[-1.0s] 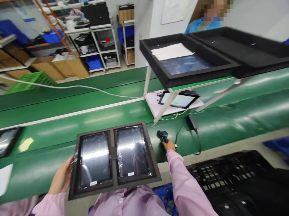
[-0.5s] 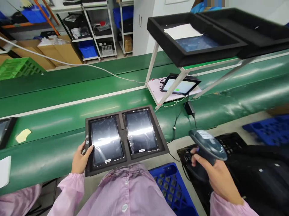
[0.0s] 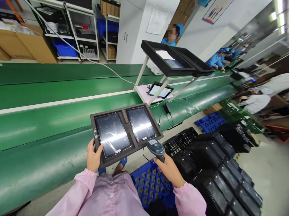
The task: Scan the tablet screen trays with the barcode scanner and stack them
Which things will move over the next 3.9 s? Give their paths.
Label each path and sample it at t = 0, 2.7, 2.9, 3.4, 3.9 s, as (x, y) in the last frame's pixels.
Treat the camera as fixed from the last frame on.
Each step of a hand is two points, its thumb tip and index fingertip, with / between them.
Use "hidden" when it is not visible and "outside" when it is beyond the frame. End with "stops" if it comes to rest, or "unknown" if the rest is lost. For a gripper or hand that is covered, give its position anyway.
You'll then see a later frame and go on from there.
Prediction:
black foam tray with two screens: (126, 132) (106, 102) stops

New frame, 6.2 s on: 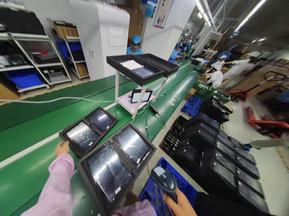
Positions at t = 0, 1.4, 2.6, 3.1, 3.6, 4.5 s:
handheld barcode scanner: (165, 182) (155, 178) outside hidden hidden (153, 173)
black foam tray with two screens: (89, 129) (93, 134) (93, 134) (93, 134) hidden hidden
black foam tray with two screens: (119, 162) (124, 163) (126, 165) (104, 151) (92, 129) (96, 130)
black foam tray with two screens: hidden hidden hidden (123, 168) (123, 168) (124, 160)
left hand: (71, 140)/(67, 141) (95, 187)/(91, 184) (101, 192)/(96, 190) (68, 179)/(70, 178) (72, 140)/(70, 141) (102, 189)/(96, 184)
right hand: (164, 194)/(162, 191) (157, 188)/(156, 185) outside unknown

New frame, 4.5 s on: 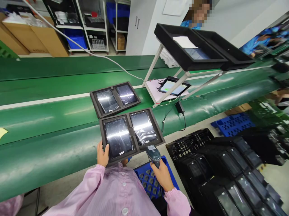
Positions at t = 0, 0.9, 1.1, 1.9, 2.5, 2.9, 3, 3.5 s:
handheld barcode scanner: (154, 155) (131, 171) (139, 169) (161, 163) (154, 153) (153, 153) (153, 153) (132, 164)
black foam tray with two screens: (131, 133) (131, 135) (131, 136) (115, 96) stops
left hand: (108, 144)/(105, 139) (107, 147)/(104, 140) (107, 149)/(106, 142) (97, 101)/(95, 98) (107, 144)/(104, 141) stops
right hand: (151, 163)/(151, 161) (128, 180)/(128, 175) (135, 178)/(135, 175) (158, 166)/(157, 164) (153, 158)/(152, 157) (152, 160)/(152, 158) (152, 160)/(152, 158) (134, 172)/(132, 167)

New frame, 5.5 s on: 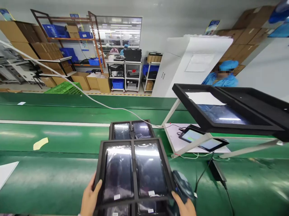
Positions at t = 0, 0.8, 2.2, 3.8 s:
handheld barcode scanner: (183, 187) outside outside (185, 190)
black foam tray with two screens: (134, 171) (134, 133) stops
black foam tray with two screens: (134, 209) (136, 185) (136, 190) (130, 171)
left hand: (99, 180)/(96, 172) (105, 202)/(103, 195) (103, 211)/(103, 201) (93, 188)/(95, 177)
right hand: (172, 194)/(173, 190) outside outside (172, 183)/(173, 179)

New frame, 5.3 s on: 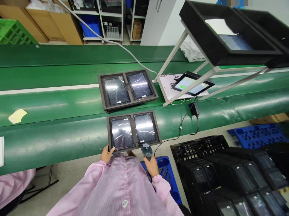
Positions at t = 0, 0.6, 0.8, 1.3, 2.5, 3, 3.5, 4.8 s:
handheld barcode scanner: (147, 151) (147, 152) (147, 152) (147, 151) (155, 133) (164, 141) (174, 135) (134, 103)
black foam tray with two screens: (134, 131) (134, 131) (134, 131) (134, 132) (131, 133) (133, 137) (127, 130) (123, 90)
left hand: (114, 147)/(113, 145) (114, 147)/(112, 145) (114, 147)/(112, 145) (113, 148)/(112, 145) (110, 151)/(109, 147) (109, 161)/(111, 151) unknown
right hand: (144, 156)/(144, 154) (144, 157)/(145, 156) (144, 157)/(145, 157) (144, 156)/(145, 155) (150, 137)/(152, 136) (160, 143)/(162, 141) (166, 139)/(167, 131) (130, 106)/(131, 107)

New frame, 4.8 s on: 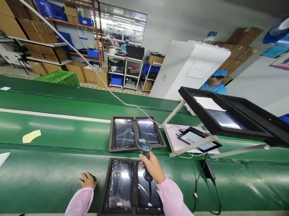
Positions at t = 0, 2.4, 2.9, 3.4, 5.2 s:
handheld barcode scanner: (144, 151) (154, 148) (151, 148) (157, 164) (158, 215)
right hand: (141, 153)/(142, 154) (150, 150)/(151, 151) (149, 150)/(150, 153) (153, 168)/(154, 168) outside

